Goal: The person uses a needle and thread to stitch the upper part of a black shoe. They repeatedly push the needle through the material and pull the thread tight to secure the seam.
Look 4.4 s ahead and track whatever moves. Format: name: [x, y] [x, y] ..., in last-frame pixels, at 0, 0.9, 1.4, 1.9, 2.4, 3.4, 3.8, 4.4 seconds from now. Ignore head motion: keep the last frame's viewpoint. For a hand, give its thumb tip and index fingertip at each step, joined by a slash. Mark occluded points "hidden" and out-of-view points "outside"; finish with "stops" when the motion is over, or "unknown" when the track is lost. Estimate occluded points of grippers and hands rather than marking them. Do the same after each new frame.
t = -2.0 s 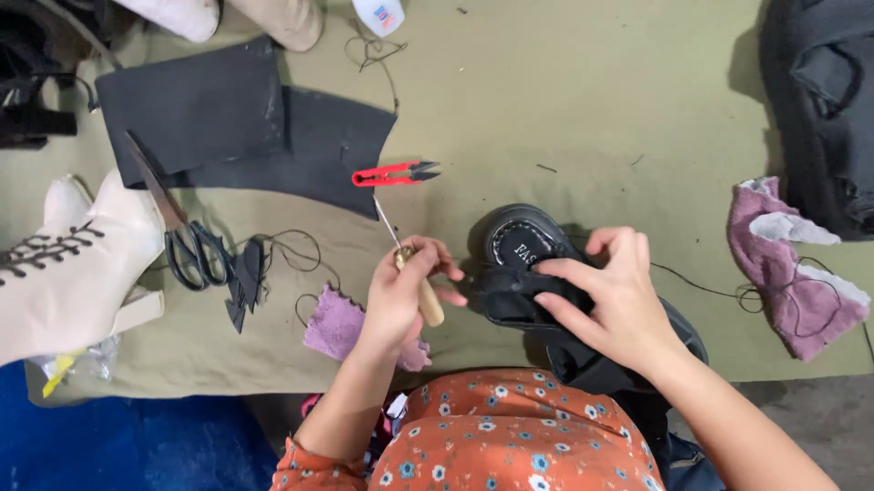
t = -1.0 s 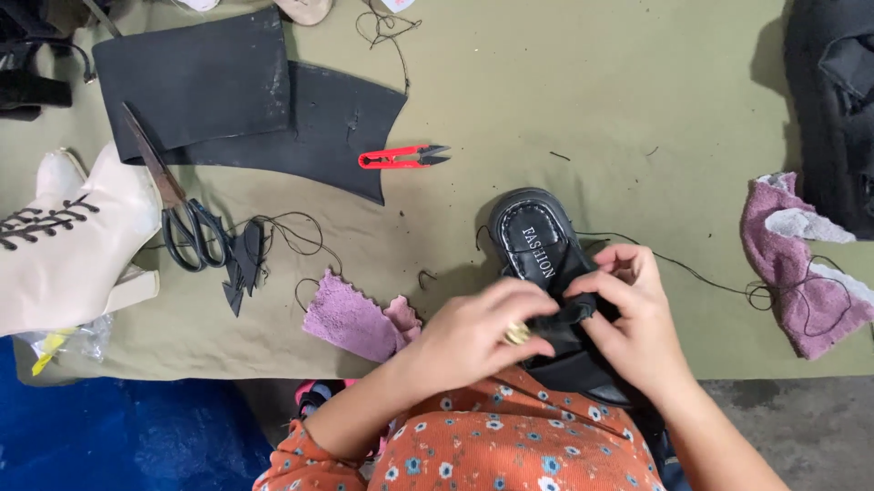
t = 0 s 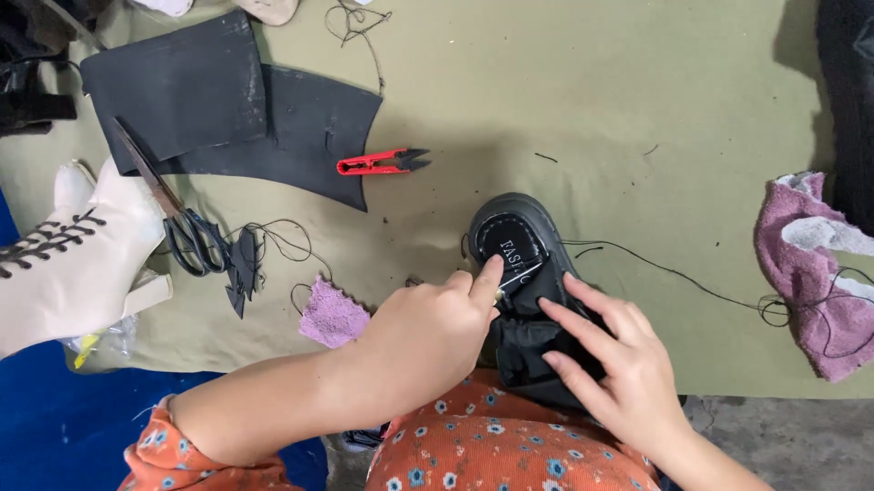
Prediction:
black platform sandal: [546, 321] [550, 293] [561, 276] [577, 265] [581, 267] [585, 267] [586, 268] [592, 306]
wooden-handled stitching awl: [494, 295] [504, 288] [512, 280] [519, 278] [520, 280] [546, 259] [559, 250] [542, 275]
left hand: [488, 311]/[494, 259] [499, 308]/[499, 267] [513, 298]/[515, 261] [527, 294]/[519, 265] [525, 297]/[515, 266] [544, 277]/[529, 268] [537, 274]/[542, 267] [533, 291]/[516, 290]
right hand: [553, 351]/[547, 305] [572, 326]/[553, 303] [598, 316]/[571, 301] [613, 307]/[584, 295] [616, 310]/[586, 299] [623, 314]/[593, 302] [626, 316]/[595, 304] [635, 289]/[649, 200]

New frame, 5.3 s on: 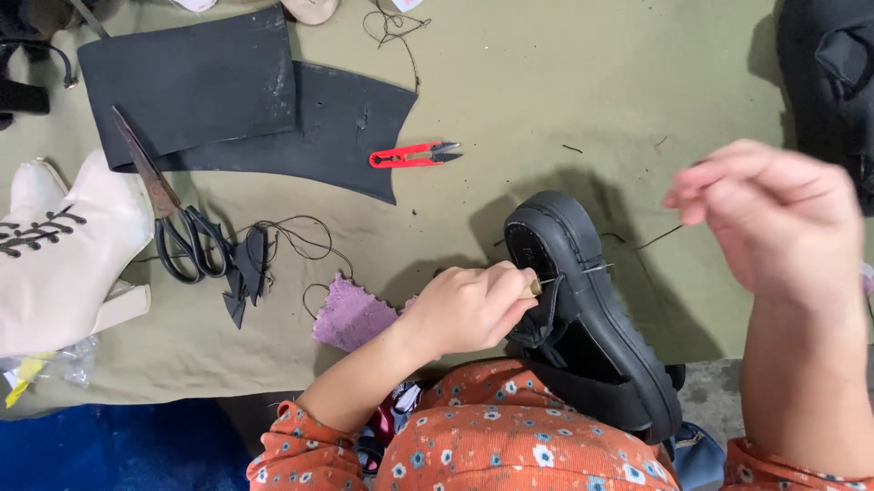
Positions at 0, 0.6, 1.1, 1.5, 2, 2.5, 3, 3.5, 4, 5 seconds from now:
long black thread: [662, 236] [647, 246] [675, 218] [773, 225] [627, 220] [725, 214] [726, 212] [723, 210] [718, 212] [712, 254]
left hand: [528, 300]/[515, 283] [528, 295]/[513, 284] [528, 294]/[510, 285] [528, 291]/[511, 281] [528, 288]/[513, 280] [529, 288]/[514, 279] [529, 288]/[514, 280] [529, 290]/[515, 280] [530, 292]/[517, 278] [532, 298]/[517, 257]
right hand: [711, 194]/[693, 177] [613, 268]/[640, 229] [686, 187]/[705, 154] [790, 188]/[785, 180] [648, 191]/[648, 196] [617, 248]/[614, 256] [608, 254]/[608, 246] [600, 265]/[609, 268] [604, 269]/[612, 269] [548, 309]/[577, 279]

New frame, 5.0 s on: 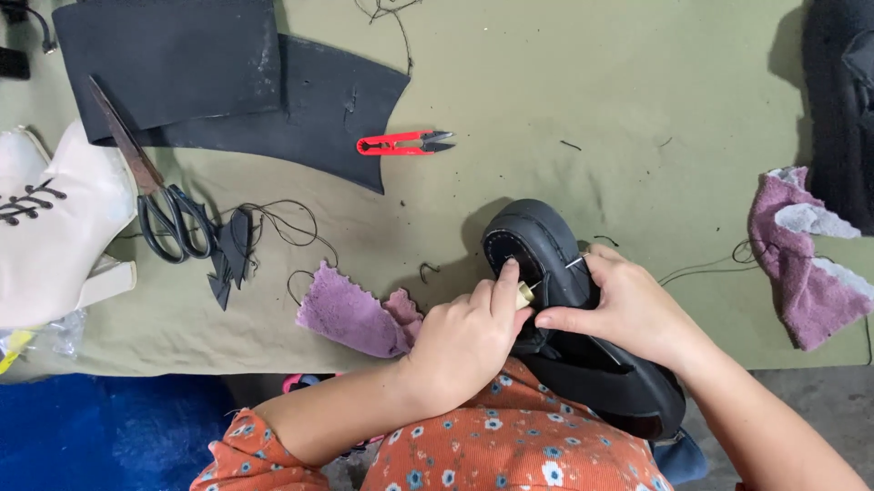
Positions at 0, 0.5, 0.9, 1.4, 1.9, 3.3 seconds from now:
black platform sandal: [582, 327] [581, 325] [577, 334] [580, 333] [585, 334] [582, 305]
wooden-handled stitching awl: [523, 293] [506, 301] [502, 308] [503, 311] [492, 321] [499, 282]
left hand: [523, 308]/[511, 265] [504, 317]/[511, 270] [481, 315]/[510, 274] [511, 333]/[502, 273] [490, 340]/[514, 282] [503, 304]/[504, 215]
right hand: [538, 319]/[570, 289] [542, 322]/[559, 298] [545, 322]/[561, 295] [550, 321]/[579, 290] [559, 325]/[582, 299] [585, 285]/[619, 236]

